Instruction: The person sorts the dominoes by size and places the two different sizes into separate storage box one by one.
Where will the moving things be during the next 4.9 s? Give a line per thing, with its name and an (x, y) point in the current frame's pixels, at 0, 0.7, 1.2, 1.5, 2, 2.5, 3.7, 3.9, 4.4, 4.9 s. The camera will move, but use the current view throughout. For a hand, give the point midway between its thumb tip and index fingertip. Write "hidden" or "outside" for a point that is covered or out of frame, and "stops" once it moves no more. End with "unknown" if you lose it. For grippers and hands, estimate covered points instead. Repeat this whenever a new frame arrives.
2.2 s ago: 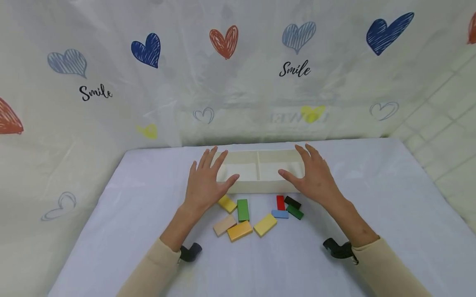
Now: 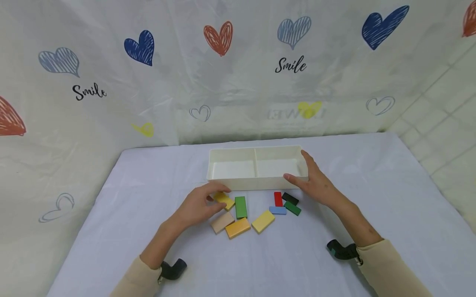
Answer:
large yellow domino: (225, 200) (222, 204) (221, 203) (221, 201) (222, 196) (221, 190) (216, 169) (216, 164) (216, 158) (217, 155)
left hand: (234, 200) (229, 204) (228, 206) (229, 204) (230, 198) (229, 192) (224, 169) (222, 165) (222, 159) (223, 156)

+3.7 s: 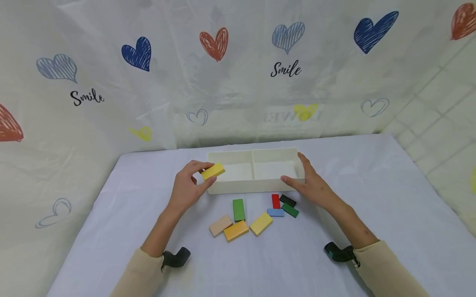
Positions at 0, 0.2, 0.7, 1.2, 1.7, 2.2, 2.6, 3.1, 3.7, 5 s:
large yellow domino: (213, 172) (213, 166) (213, 161) (214, 158) (216, 156) (220, 162) stops
left hand: (221, 172) (219, 167) (219, 162) (221, 159) (222, 157) (220, 157) (220, 158) (219, 163) (219, 173) (222, 189)

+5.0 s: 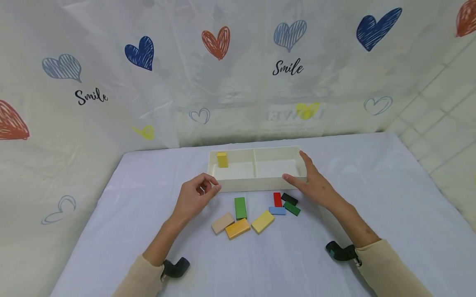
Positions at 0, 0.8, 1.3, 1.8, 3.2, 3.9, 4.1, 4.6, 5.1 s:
large natural wood domino: (222, 224) (222, 224) (222, 224) (222, 224) (221, 214) (222, 203) (222, 201) (221, 195) (220, 186)
left hand: (224, 188) (230, 207) (233, 213) (233, 220) (230, 217) (230, 205) (230, 203) (230, 196) (229, 187)

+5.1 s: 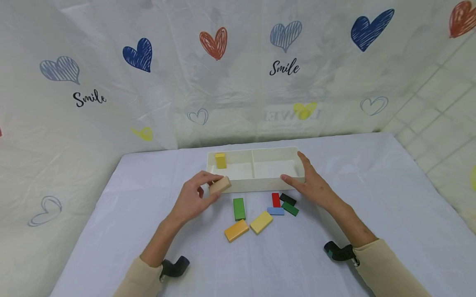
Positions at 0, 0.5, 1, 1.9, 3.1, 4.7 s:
large natural wood domino: (219, 186) (218, 179) (218, 173) (218, 167) stops
left hand: (228, 186) (227, 179) (226, 173) (225, 167) (224, 164) (240, 186)

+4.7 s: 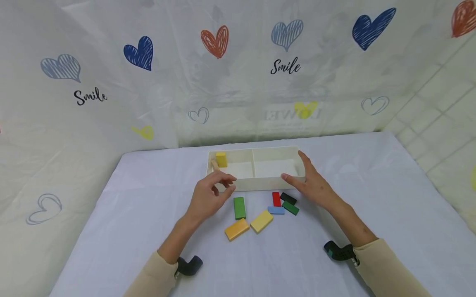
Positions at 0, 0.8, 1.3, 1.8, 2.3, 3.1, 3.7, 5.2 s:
large light green domino: (239, 208) (239, 208) (239, 208) (237, 208) (239, 204) (235, 180) (225, 167) (227, 174)
left hand: (240, 185) (244, 199) (245, 206) (243, 209) (245, 206) (240, 183) (230, 169) (240, 196)

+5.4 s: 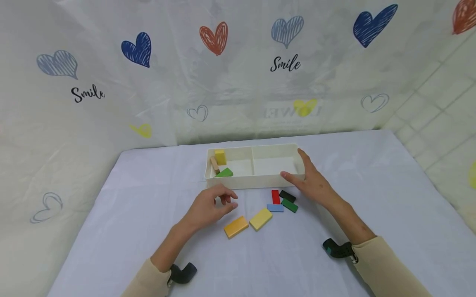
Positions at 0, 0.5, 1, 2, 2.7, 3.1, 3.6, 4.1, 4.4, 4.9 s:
large orange domino: (237, 227) (237, 227) (236, 226) (235, 205) (234, 191) (230, 181) (224, 170) (224, 169) (226, 173) hidden
left hand: (242, 204) (246, 221) (246, 227) (242, 208) (241, 193) (238, 183) (231, 172) stops

